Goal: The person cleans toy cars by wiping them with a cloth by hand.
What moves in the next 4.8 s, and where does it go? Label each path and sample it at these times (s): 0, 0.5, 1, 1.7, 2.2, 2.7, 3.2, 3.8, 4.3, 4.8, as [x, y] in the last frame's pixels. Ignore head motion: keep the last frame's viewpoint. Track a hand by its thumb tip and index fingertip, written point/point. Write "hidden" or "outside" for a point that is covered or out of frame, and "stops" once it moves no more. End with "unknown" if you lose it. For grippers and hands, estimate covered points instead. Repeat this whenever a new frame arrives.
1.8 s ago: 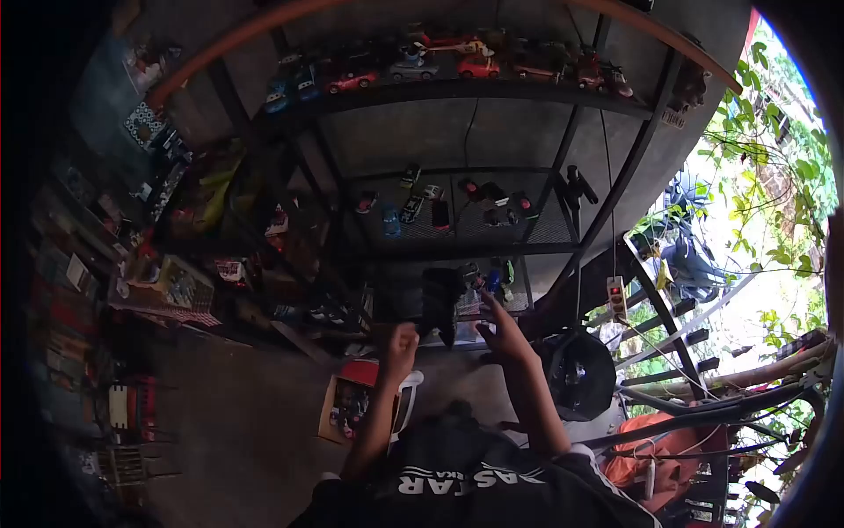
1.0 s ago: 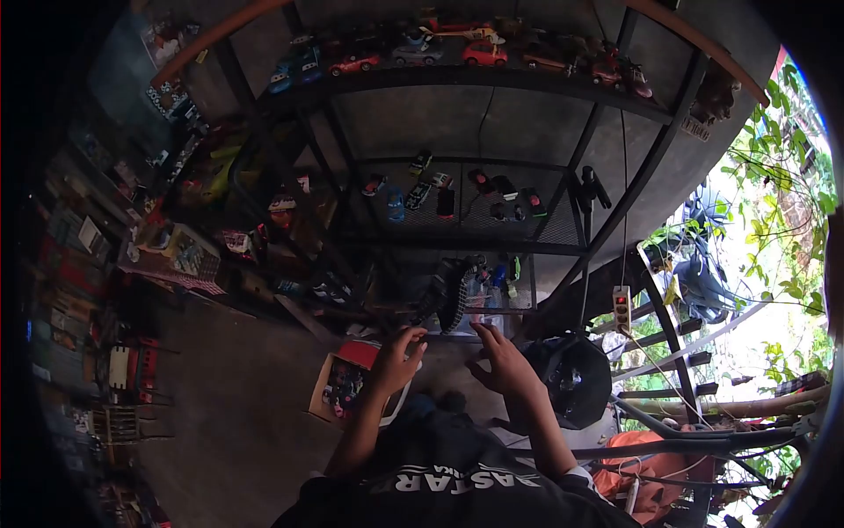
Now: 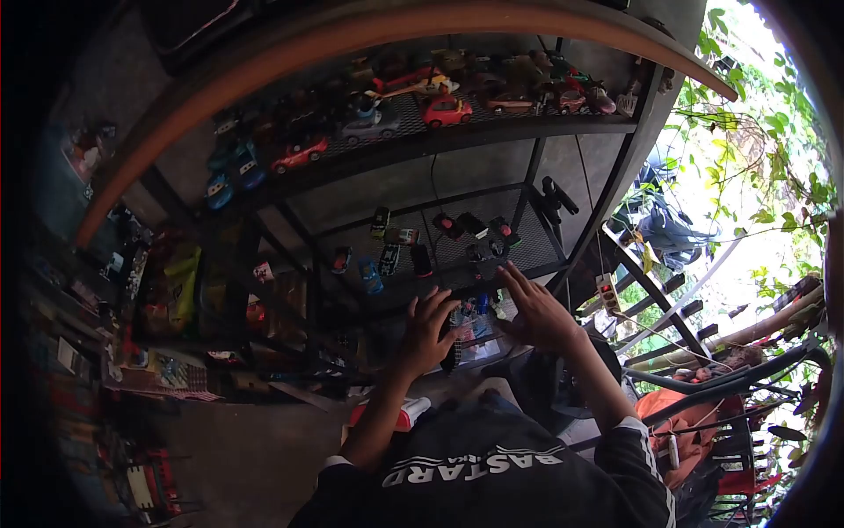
green toy car: [504, 232] [504, 232] [501, 227] [507, 233] [514, 233] [514, 268] [473, 302] [445, 343] [450, 352] [446, 357]
left hand: [460, 329]/[458, 303] [488, 285]/[479, 261] [489, 268]/[482, 247] [494, 269]/[481, 248] [493, 272]/[481, 248] [494, 288]/[482, 260] [464, 322]/[457, 289] [439, 355]/[431, 330] [444, 368]/[433, 346] [448, 371]/[433, 357]
right hand: [498, 325]/[504, 266] [512, 266]/[521, 215] [511, 252]/[507, 216] [518, 253]/[510, 228] [524, 252]/[519, 230] [526, 272]/[522, 254] [491, 298]/[481, 297] [456, 336]/[454, 337] [461, 356]/[456, 346] [481, 350]/[470, 342]

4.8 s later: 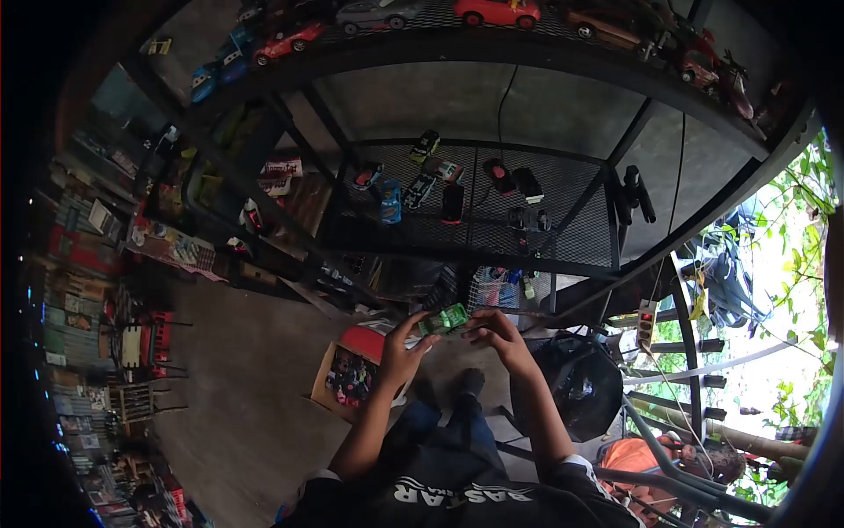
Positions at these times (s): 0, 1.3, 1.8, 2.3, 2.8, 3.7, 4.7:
green toy car: [444, 321] [375, 341] [368, 345] hidden hidden [455, 333] [439, 304]
dark checkered cloth: [452, 286] [450, 302] [415, 367] [371, 406] [427, 401] [491, 366] [452, 343]
left hand: [438, 338]/[429, 315] [366, 356]/[367, 335] [359, 358]/[359, 339] [402, 381]/[399, 354] [437, 384]/[435, 356] [461, 344]/[459, 321] [454, 317]/[455, 299]
right hand: [481, 331]/[475, 315] [461, 308]/[465, 303] [451, 353]/[451, 347] [396, 399]/[391, 376] [457, 385]/[451, 347] [486, 349]/[489, 316] [464, 334]/[468, 291]

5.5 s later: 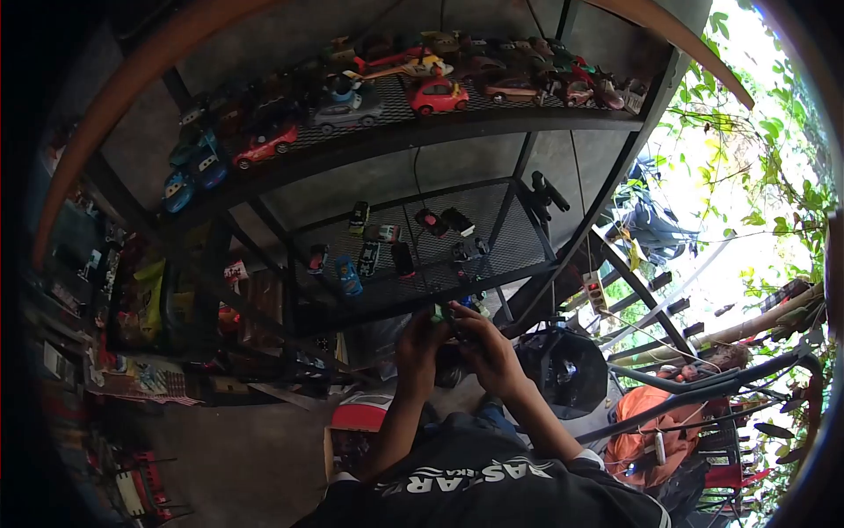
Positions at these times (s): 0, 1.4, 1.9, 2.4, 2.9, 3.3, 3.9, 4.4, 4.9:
green toy car: [437, 317] [432, 329] [476, 303] [533, 294] [553, 287] [522, 288] [480, 290] [514, 289] [550, 289]
dark checkered cloth: [454, 350] [438, 367] [485, 345] [545, 337] [571, 320] [545, 328] [505, 332] [542, 330] [574, 328]
left hand: [444, 328]/[442, 313] [440, 341]/[437, 318] [483, 318]/[472, 293] [539, 309]/[532, 284] [561, 300]/[552, 276] [533, 299]/[519, 278] [490, 303]/[479, 280] [522, 300]/[517, 279] [553, 300]/[549, 280]
right hand: [462, 351]/[458, 321] [451, 360]/[443, 305] [508, 330]/[493, 298] [566, 315]/[553, 286] [573, 300]/[563, 266] [535, 333]/[533, 271] [510, 337]/[504, 281] [546, 322]/[533, 267] [575, 307]/[563, 259]

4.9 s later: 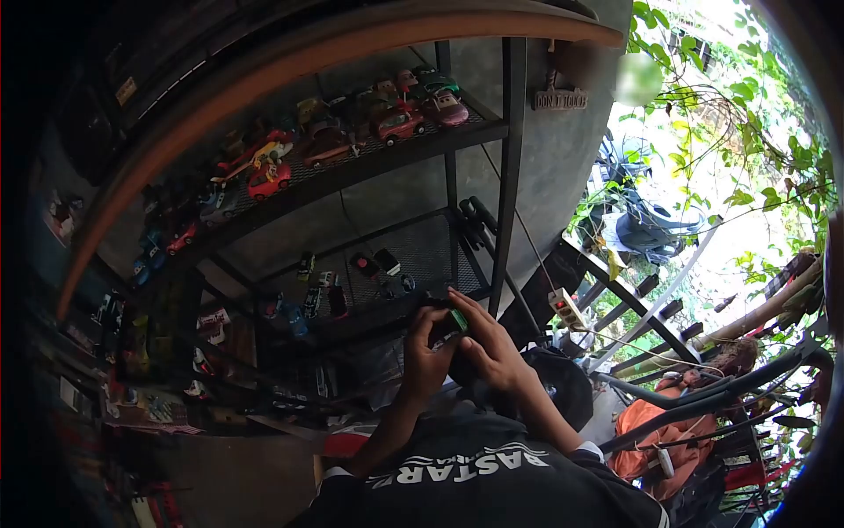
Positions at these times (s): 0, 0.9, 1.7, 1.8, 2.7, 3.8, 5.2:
green toy car: [452, 322] [389, 338] [381, 355] [396, 351] [429, 311] [391, 346] [421, 324]
dark checkered cloth: [466, 363] [408, 379] [407, 387] [415, 379] [451, 359] [405, 391] [446, 370]
left hand: [458, 333]/[450, 313] [398, 347]/[388, 331] [377, 364]/[374, 342] [391, 365]/[387, 340] [445, 337]/[428, 311] [397, 360]/[393, 336] [428, 348]/[417, 321]
right hand: [459, 342]/[455, 292] [399, 361]/[394, 317] [404, 360]/[394, 330] [415, 354]/[404, 321] [452, 352]/[443, 310] [401, 373]/[403, 333] [439, 336]/[427, 302]

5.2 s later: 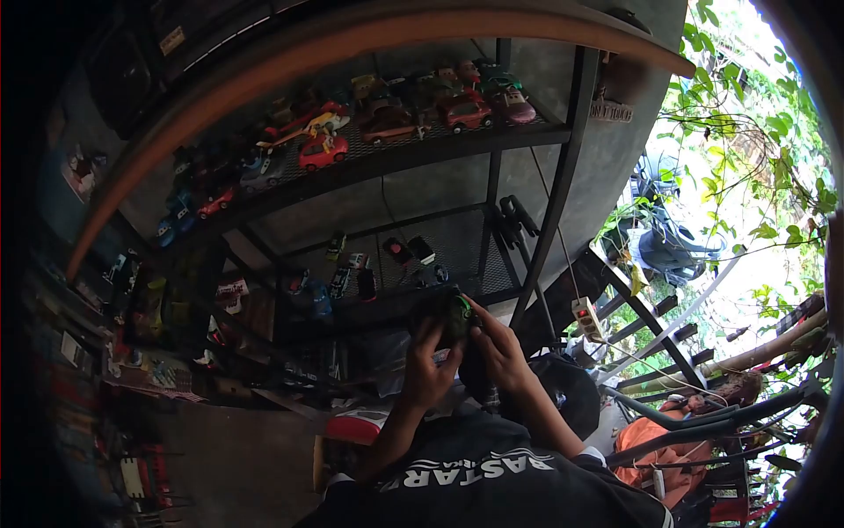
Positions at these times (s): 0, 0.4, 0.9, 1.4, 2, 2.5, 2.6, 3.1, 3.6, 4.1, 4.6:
green toy car: [456, 317] [436, 323] [434, 329] [454, 326] [434, 313] [435, 312] [434, 320] hidden hidden hidden hidden
dark checkered cloth: [476, 366] [455, 371] [451, 372] [465, 365] [456, 338] [445, 351] [447, 354] [464, 355] [472, 361] stops
left hand: [460, 342]/[452, 314] [440, 347]/[431, 319] [437, 350]/[425, 319] [461, 346]/[448, 321] [430, 336]/[442, 317] [422, 331]/[445, 319] [417, 330]/[442, 318] [439, 334]/[467, 324] [442, 338]/[465, 326] [443, 338]/[464, 327] [439, 339]/[464, 334]
right hand: [473, 330]/[466, 295] [457, 343]/[449, 315] [457, 344]/[446, 324] [474, 336]/[465, 311] [438, 369]/[436, 312] [449, 363]/[438, 308] [449, 359]/[445, 307] [465, 367]/[449, 310] [456, 368]/[454, 303] [452, 359]/[454, 299] [444, 347]/[458, 291]

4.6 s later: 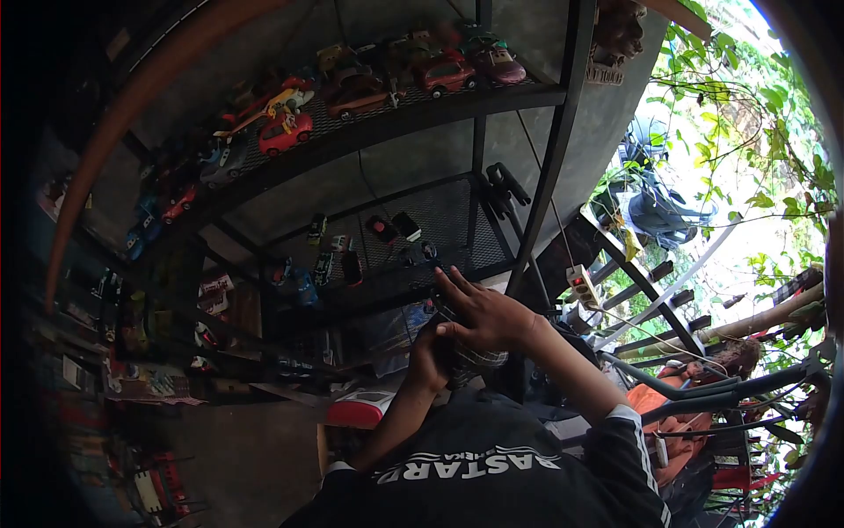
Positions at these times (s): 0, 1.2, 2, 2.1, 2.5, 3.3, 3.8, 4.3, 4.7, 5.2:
green toy car: hidden [434, 301] [429, 300] [428, 300] [425, 299] [411, 329] [403, 328] [464, 299] [490, 299] [456, 319]
dark checkered cloth: [468, 346] [473, 341] [439, 333] [436, 330] [444, 342] [444, 365] [454, 364] [506, 346] [517, 342] [489, 336]
left hand: [432, 321]/[457, 314] [423, 311]/[445, 297] [428, 322]/[439, 301] [429, 321]/[439, 302] [428, 317]/[437, 299] [401, 335]/[422, 316] [414, 332]/[421, 312] [470, 310]/[464, 289] [499, 314]/[494, 285] [471, 331]/[464, 295]
right hand: [437, 331]/[448, 269] [482, 322]/[456, 295] [455, 339]/[438, 288] [445, 340]/[436, 284] [452, 335]/[433, 296] [463, 333]/[451, 297] [451, 344]/[434, 320] [502, 322]/[489, 288] [512, 313]/[502, 278] [486, 314]/[473, 280]

